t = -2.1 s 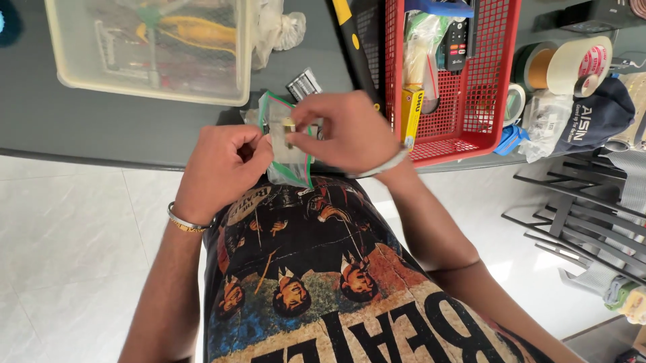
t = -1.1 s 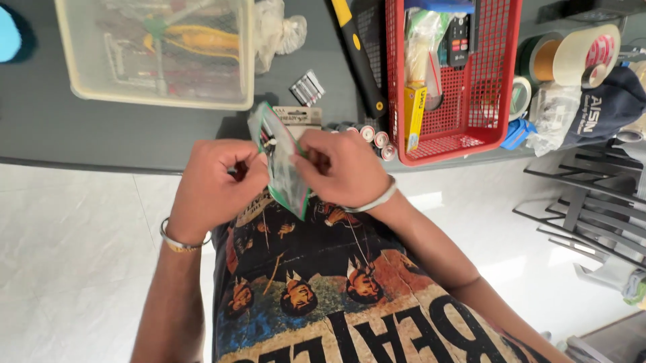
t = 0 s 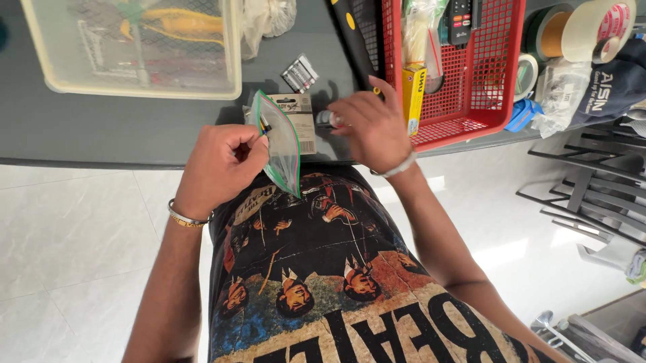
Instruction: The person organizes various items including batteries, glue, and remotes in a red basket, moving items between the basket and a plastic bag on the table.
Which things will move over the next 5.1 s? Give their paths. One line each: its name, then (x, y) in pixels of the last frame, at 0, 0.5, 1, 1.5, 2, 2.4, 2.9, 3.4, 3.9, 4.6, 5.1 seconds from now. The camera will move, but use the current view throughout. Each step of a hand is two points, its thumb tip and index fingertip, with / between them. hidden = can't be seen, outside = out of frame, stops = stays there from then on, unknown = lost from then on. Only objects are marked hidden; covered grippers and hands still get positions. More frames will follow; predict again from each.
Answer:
clear zip bag with green seal: (280, 144) (265, 149) (257, 141) (266, 139) (273, 125) (269, 123) (263, 128) (247, 117) (274, 126) (274, 129) (254, 127)
large black and silver battery: (326, 119) hidden hidden hidden (254, 133) (255, 131) hidden hidden hidden hidden hidden
large black and silver battery: (344, 118) (344, 118) (344, 118) (344, 118) (344, 118) (344, 118) (273, 120) hidden hidden hidden hidden
left hand: (267, 141)/(246, 157) (251, 132)/(241, 149) (253, 132)/(240, 148) (264, 137)/(243, 148) (250, 126)/(231, 142) (253, 127)/(236, 144) (251, 126)/(233, 143) (250, 129)/(235, 146) (263, 129)/(246, 144) (258, 134)/(241, 148) (253, 131)/(239, 146)
right hand: (338, 125)/(333, 108) (262, 146)/(263, 134) (268, 136)/(275, 140) (281, 143)/(281, 138) (363, 117)/(351, 95) (344, 128)/(343, 107) (286, 136)/(273, 116) (259, 125)/(267, 120) (355, 132)/(352, 104) (356, 111)/(358, 100) (264, 132)/(260, 125)

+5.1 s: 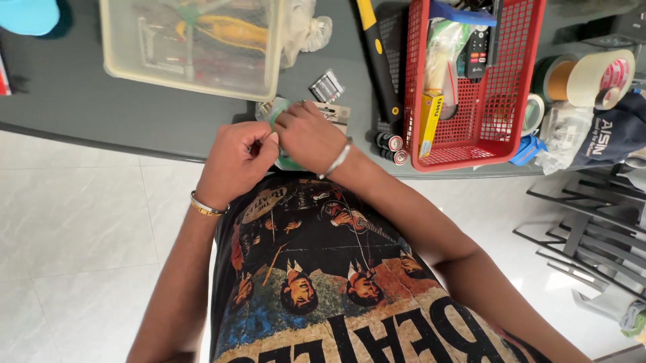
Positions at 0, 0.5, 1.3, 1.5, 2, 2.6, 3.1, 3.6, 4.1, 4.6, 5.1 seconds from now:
clear zip bag with green seal: (278, 133) (293, 130) (291, 132) (283, 135) (276, 136) (299, 132) (293, 131) (273, 127) (296, 125) (303, 131) (318, 136)
large black and silver battery: (390, 141) (370, 137) (339, 129) (334, 127) (319, 122) (301, 116) (300, 114) (299, 109) (298, 104) (314, 105) hidden
large black and silver battery: (394, 155) (394, 155) (394, 155) (394, 155) (394, 155) (389, 148) (336, 133) hidden hidden hidden hidden
left hand: (276, 137)/(261, 149) (277, 135)/(262, 147) (274, 137)/(259, 149) (267, 132)/(252, 148) (265, 128)/(252, 144) (280, 141)/(264, 151) (278, 139)/(261, 149) (273, 139)/(258, 150) (283, 132)/(270, 142) (282, 112)/(323, 80) (301, 120)/(302, 103)
right hand: (282, 139)/(279, 132) (346, 127)/(340, 116) (348, 135)/(345, 111) (287, 126)/(278, 105) (281, 127)/(263, 113) (389, 163)/(385, 140) (329, 150)/(329, 126) (273, 139)/(278, 130) (284, 178)/(293, 151) (324, 161)/(329, 153) (355, 127)/(365, 122)

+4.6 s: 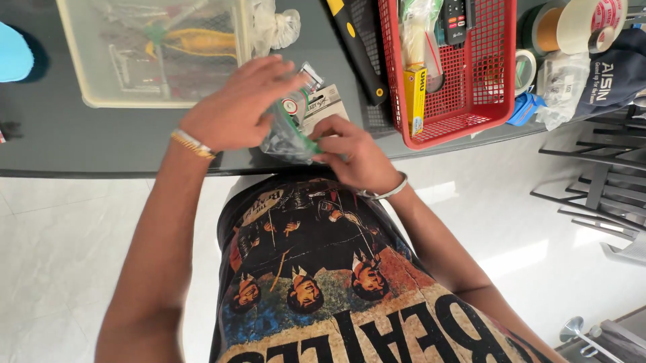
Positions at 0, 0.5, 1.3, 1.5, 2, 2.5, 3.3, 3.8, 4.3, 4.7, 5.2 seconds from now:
clear zip bag with green seal: (290, 133) (308, 135) (300, 141) (302, 146) (310, 147) (310, 145) (317, 156) (313, 154) (311, 159) (313, 157) (314, 153)
left hand: (266, 117)/(301, 78) (288, 121)/(287, 105) (290, 120)/(287, 118) (294, 123)/(287, 126) (283, 127)/(279, 130) (299, 130)/(295, 119) (308, 143)/(306, 138) (307, 140)/(307, 138) (294, 149)/(289, 148) (297, 151)/(279, 151) (291, 149)/(281, 143)
right hand: (316, 160)/(319, 151) (345, 119)/(355, 113) (305, 119)/(302, 110) (308, 124)/(307, 117) (330, 129)/(332, 119) (340, 131)/(343, 123) (337, 144)/(336, 136) (324, 143)/(324, 137) (326, 147)/(325, 143) (334, 145)/(332, 141) (348, 134)/(349, 129)

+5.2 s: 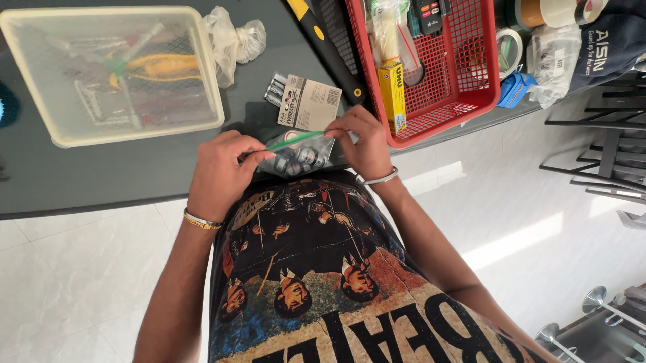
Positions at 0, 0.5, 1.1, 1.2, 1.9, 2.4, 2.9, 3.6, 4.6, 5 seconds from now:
clear zip bag with green seal: (297, 154) (298, 149) (301, 145) (301, 148) (289, 150) (285, 149) (274, 138) (265, 126) (246, 123) (243, 115)
left hand: (272, 153)/(262, 148) (268, 153)/(259, 148) (308, 165)/(300, 127) (306, 165)/(298, 130) (293, 160)/(289, 144) (287, 163)/(281, 142) (255, 138)/(239, 133) (281, 141)/(264, 100) (267, 158)/(244, 113) (244, 168)/(215, 130)
right hand: (331, 131)/(331, 127) (321, 159)/(327, 115) (316, 158)/(325, 121) (317, 160)/(323, 126) (317, 155)/(311, 135) (310, 149)/(308, 130) (302, 130)/(302, 118) (299, 124)/(302, 96) (275, 145)/(270, 101) (290, 149)/(290, 104)

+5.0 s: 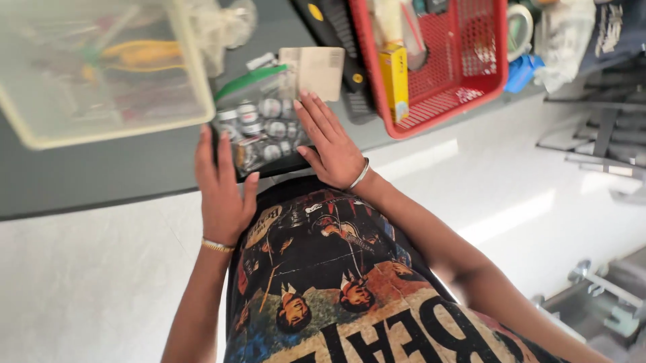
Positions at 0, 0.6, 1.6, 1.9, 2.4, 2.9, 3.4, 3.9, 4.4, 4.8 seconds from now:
clear zip bag with green seal: (257, 121) (227, 123) (227, 123) (227, 123) (227, 123) (227, 123) (227, 123) (259, 110) (286, 114) (305, 95)
red Eveready battery card pack: (312, 74) (312, 74) (275, 83) (288, 94) (288, 107) (299, 89) (316, 88) (333, 74) stops
shrink-wrapped pack of small silver batteries: (261, 63) (261, 63) hidden hidden hidden (254, 44) (269, 37) stops
left hand: (257, 172)/(224, 136) (321, 161)/(319, 148) (235, 71)/(233, 54) (242, 61)/(239, 43) (248, 61)/(236, 34) (247, 45)/(238, 15) (230, 142)/(202, 131) (239, 106)/(227, 114) (234, 106)/(231, 110) (236, 110)/(235, 112)
right hand: (300, 149)/(298, 103) (330, 167)/(324, 154) (296, 80)/(297, 70) (303, 118)/(303, 77) (289, 137)/(314, 86) (283, 120)/(325, 81) (290, 119)/(299, 99) (285, 99)/(299, 85) (296, 86)/(304, 89) (304, 81)/(309, 76)

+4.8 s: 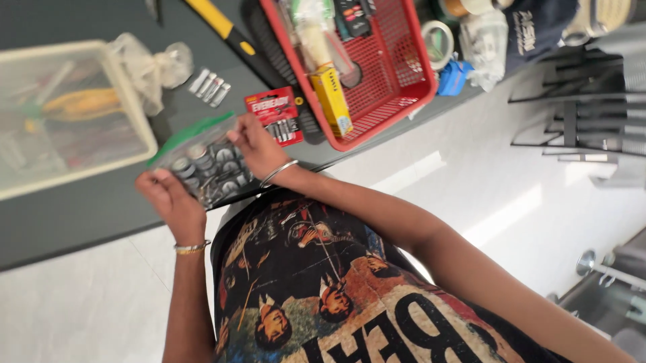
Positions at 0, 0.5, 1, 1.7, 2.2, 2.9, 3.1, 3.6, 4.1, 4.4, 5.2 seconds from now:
clear zip bag with green seal: (204, 163) (212, 149) (195, 153) (148, 165) (160, 163) (123, 171) stops
red Eveready battery card pack: (275, 117) (275, 117) (275, 117) (275, 117) (275, 117) (275, 117) (259, 122) (259, 118) (276, 121) (348, 91) (314, 90)
shrink-wrapped pack of small silver batteries: (210, 87) (210, 87) (210, 87) (210, 87) (210, 87) (210, 87) (210, 87) (210, 87) (210, 87) (172, 95) (129, 134)
left hand: (161, 171)/(163, 172) (164, 155)/(165, 153) (164, 150)/(163, 149) (199, 174)/(138, 153) (207, 160)/(185, 129) (197, 195)/(167, 162) (215, 193)/(200, 166) (246, 177)/(230, 137) (231, 169)/(204, 133) (185, 116)/(141, 83) (130, 137)/(112, 115)
right hand: (229, 133)/(236, 127) (240, 126)/(246, 127) (241, 125)/(248, 123) (238, 144)/(238, 113) (212, 151)/(195, 125) (217, 170)/(202, 141) (245, 164)/(241, 132) (270, 144)/(283, 144) (284, 151)/(285, 153) (355, 126)/(349, 131) (336, 97)/(349, 100)

